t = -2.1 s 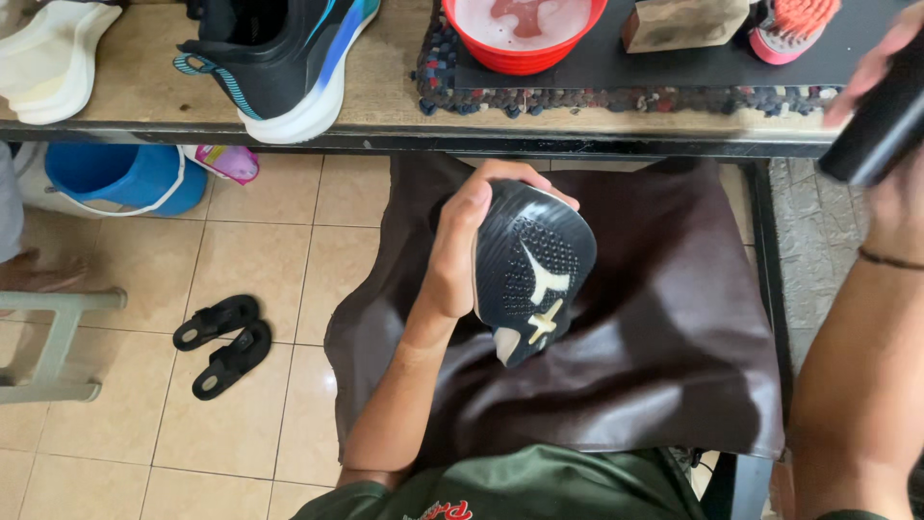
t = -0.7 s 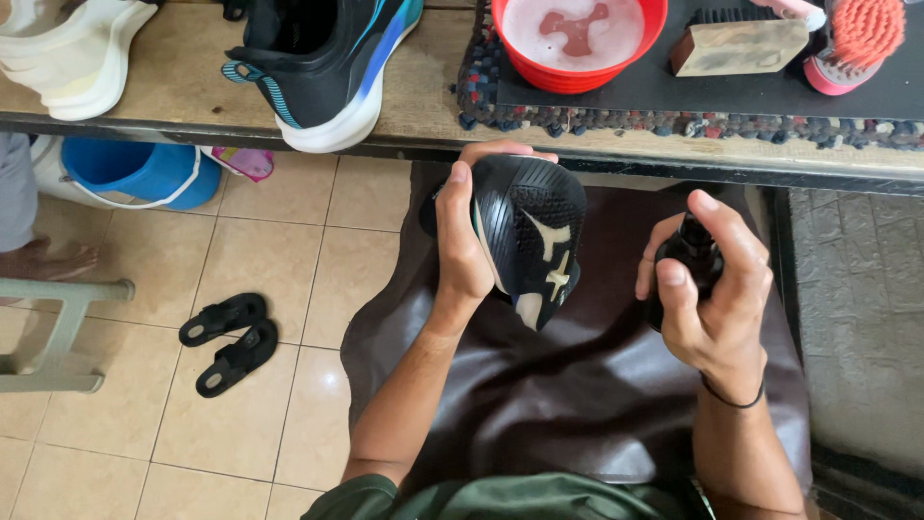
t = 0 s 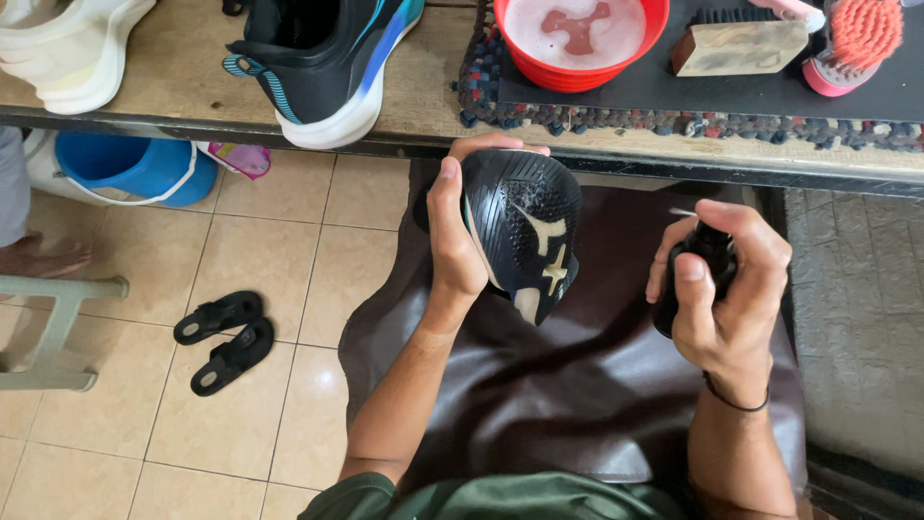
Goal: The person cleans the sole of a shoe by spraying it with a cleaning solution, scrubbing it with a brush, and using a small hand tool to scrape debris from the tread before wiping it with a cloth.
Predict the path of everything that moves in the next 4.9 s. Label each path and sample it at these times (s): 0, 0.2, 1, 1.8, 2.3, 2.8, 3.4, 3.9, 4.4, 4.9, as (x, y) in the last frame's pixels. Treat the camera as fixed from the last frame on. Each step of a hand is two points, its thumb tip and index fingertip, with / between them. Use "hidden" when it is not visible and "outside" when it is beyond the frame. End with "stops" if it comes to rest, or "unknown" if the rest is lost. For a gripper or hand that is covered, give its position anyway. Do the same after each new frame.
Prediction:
black-soled sneaker with cream logo: (523, 231) (517, 232) (511, 232) (506, 231) (501, 230) (498, 227) (507, 231) (620, 265) (591, 322) (557, 320)
black spray bottle: (696, 274) (676, 299) (644, 280) (663, 210) (639, 274) (632, 277) (739, 278) (714, 314) (656, 260) (659, 356)
left hand: (448, 163)/(515, 153) (444, 162)/(507, 151) (436, 163)/(498, 148) (417, 159)/(485, 143) (389, 152)/(454, 133) (375, 160)/(433, 127) (344, 200)/(379, 146) (417, 272)/(481, 248) (512, 240)/(554, 214) (522, 225)/(557, 216)
right hand: (688, 260)/(706, 218) (661, 298)/(667, 244) (627, 283)/(621, 230) (643, 214)/(637, 151) (625, 274)/(614, 221) (611, 277)/(601, 227) (759, 256)/(827, 163) (781, 260)/(778, 196) (630, 273)/(604, 191) (644, 358)/(637, 309)

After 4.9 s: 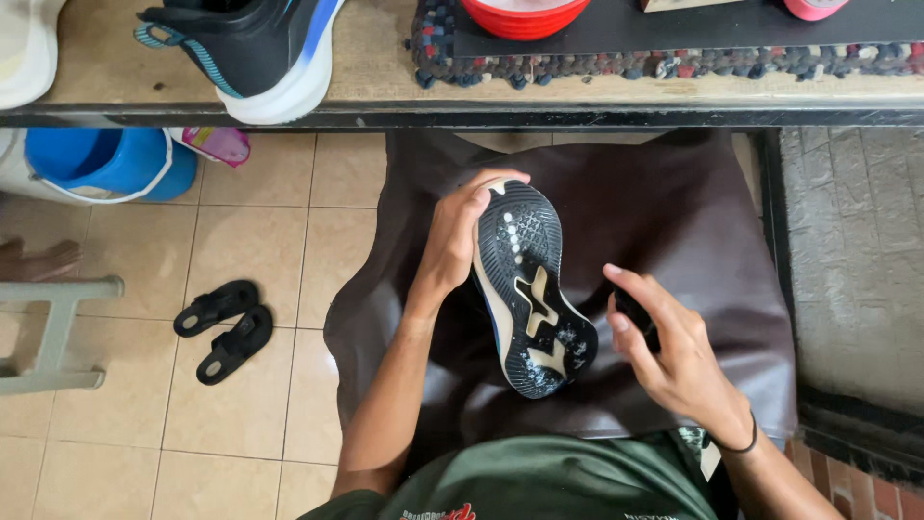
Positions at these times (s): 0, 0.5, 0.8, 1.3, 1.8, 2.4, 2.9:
black-soled sneaker with cream logo: (530, 286) (512, 244) (503, 240) (489, 233) (504, 252) (501, 250) (497, 243)
black spray bottle: (635, 315) (646, 308) (622, 297) (619, 304) (636, 264) (623, 271) (648, 254)
left hand: (484, 189)/(524, 177) (409, 147)/(465, 141) (402, 142)/(461, 136) (376, 139)/(435, 129) (422, 155)/(483, 153) (442, 166)/(479, 150) (419, 160)/(476, 148)
right hand: (620, 318)/(612, 268) (628, 314)/(621, 264) (602, 299)/(596, 255) (598, 300)/(590, 262) (609, 264)/(612, 214) (591, 271)/(585, 221) (616, 239)/(618, 190)

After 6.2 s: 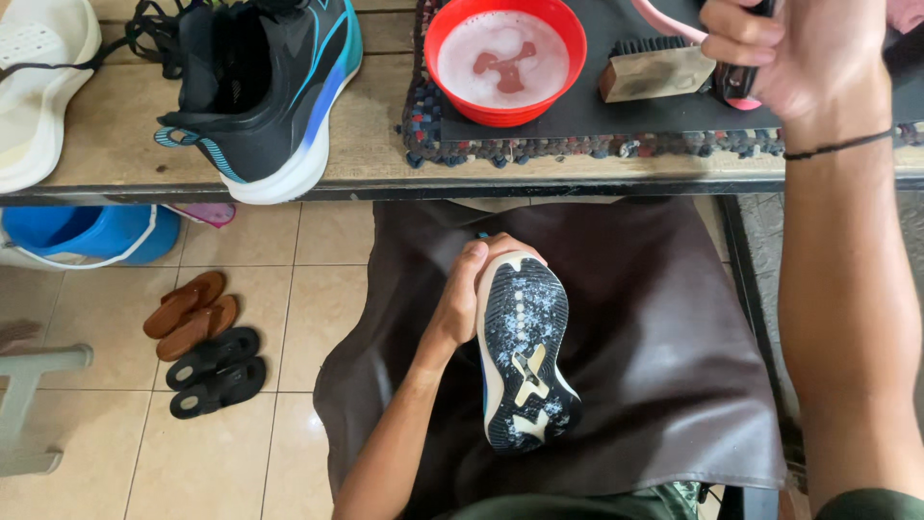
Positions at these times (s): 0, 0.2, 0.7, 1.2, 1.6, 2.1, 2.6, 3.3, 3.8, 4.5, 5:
black-soled sneaker with cream logo: (525, 351) (526, 351) (529, 356) (558, 369) (566, 373) (568, 376) (553, 367) (540, 359) (539, 355) (546, 365) (542, 359)
narrow black scrub brush: hidden hidden (641, 241) (592, 289) (621, 286) (590, 346) (604, 287) (602, 303) (583, 314) (571, 295) (592, 263)
left hand: (486, 245)/(542, 272) (481, 241)/(539, 269) (476, 249)/(540, 269) (524, 266)/(568, 269) (527, 270)/(558, 277) (534, 266)/(581, 278) (517, 255)/(571, 262) (494, 245)/(556, 265) (488, 248)/(557, 263) (514, 264)/(557, 266) (497, 258)/(552, 264)

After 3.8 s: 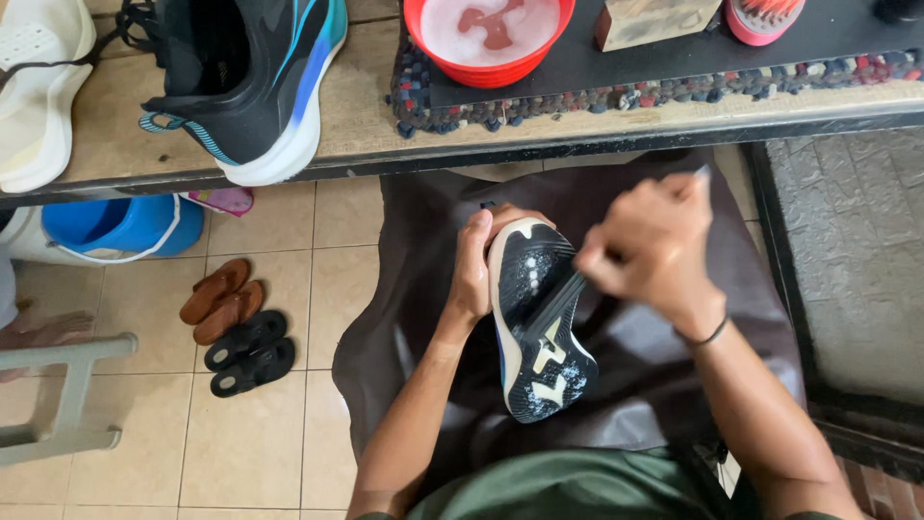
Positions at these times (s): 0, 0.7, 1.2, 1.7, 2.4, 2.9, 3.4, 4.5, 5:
narrow black scrub brush: (585, 274) (571, 256) (591, 221) (605, 222) (568, 312) (573, 324) (582, 264) (533, 260) (582, 192)
left hand: (483, 211)/(556, 224) (511, 227)/(558, 227) (494, 222)/(553, 226) (491, 216)/(554, 222) (481, 213)/(548, 222) (482, 213)/(546, 226) (486, 212)/(549, 229) (493, 214)/(546, 224) (480, 221)/(548, 236)
right hand: (588, 234)/(614, 259) (592, 200)/(603, 220) (598, 193)/(613, 218) (595, 195)/(622, 222) (589, 241)/(611, 268) (570, 267)/(612, 278) (587, 210)/(621, 224) (523, 204)/(559, 220) (562, 174)/(580, 196)

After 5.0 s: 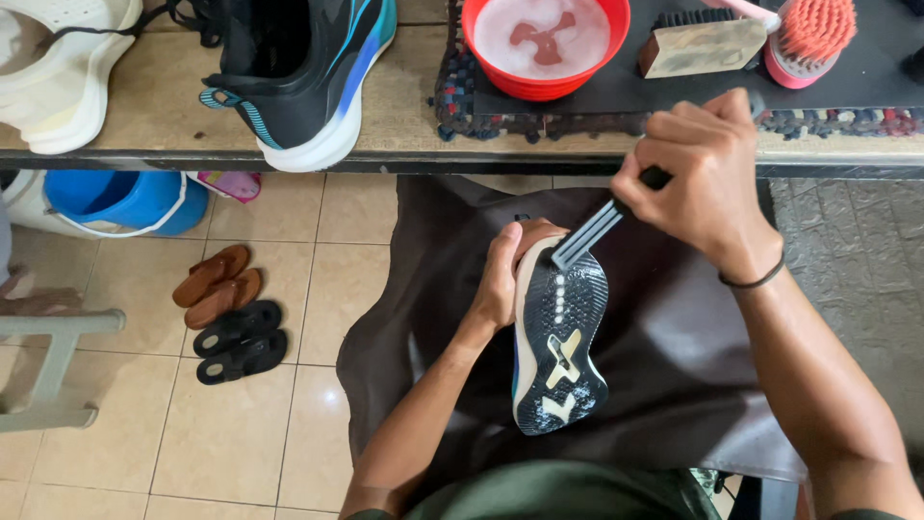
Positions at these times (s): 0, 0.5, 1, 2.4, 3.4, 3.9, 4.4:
black-soled sneaker with cream logo: (559, 335) (558, 341) (561, 337) (535, 340) (545, 332) (561, 339) (571, 328)
narrow black scrub brush: (618, 208) (644, 221) (644, 244) (571, 323) (594, 320) (643, 296) (602, 342)
left hand: (512, 228)/(575, 249) (507, 239)/(581, 255) (510, 234)/(585, 248) (457, 279)/(513, 272) (472, 276)/(531, 274) (488, 272)/(545, 273) (523, 263)/(572, 266)
right hand: (600, 189)/(615, 212) (624, 202)/(644, 224) (629, 224)/(643, 248) (588, 339)/(576, 299) (600, 344)/(590, 307) (658, 289)/(642, 301) (612, 285)/(615, 315)

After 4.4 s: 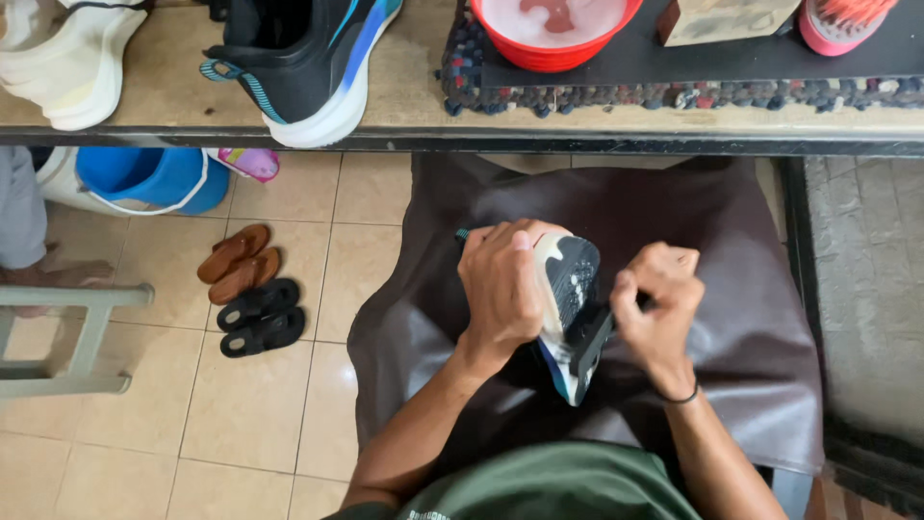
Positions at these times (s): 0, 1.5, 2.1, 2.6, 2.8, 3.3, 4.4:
black-soled sneaker with cream logo: (569, 311) (585, 322) (580, 325) (574, 317) (565, 318) (557, 310) (570, 322)
narrow black scrub brush: (606, 326) (637, 224) (613, 258) (644, 243) (626, 267) (602, 300) (649, 246)
left hand: (521, 243)/(574, 247) (540, 250)/(590, 264) (532, 243)/(585, 254) (518, 240)/(580, 253) (503, 233)/(570, 246) (500, 220)/(564, 237) (522, 238)/(586, 260)
right hand: (619, 269)/(621, 300) (635, 193)/(659, 223) (628, 193)/(657, 223) (653, 216)/(670, 246) (637, 239)/(657, 263) (616, 262)/(632, 288) (653, 214)/(678, 249)

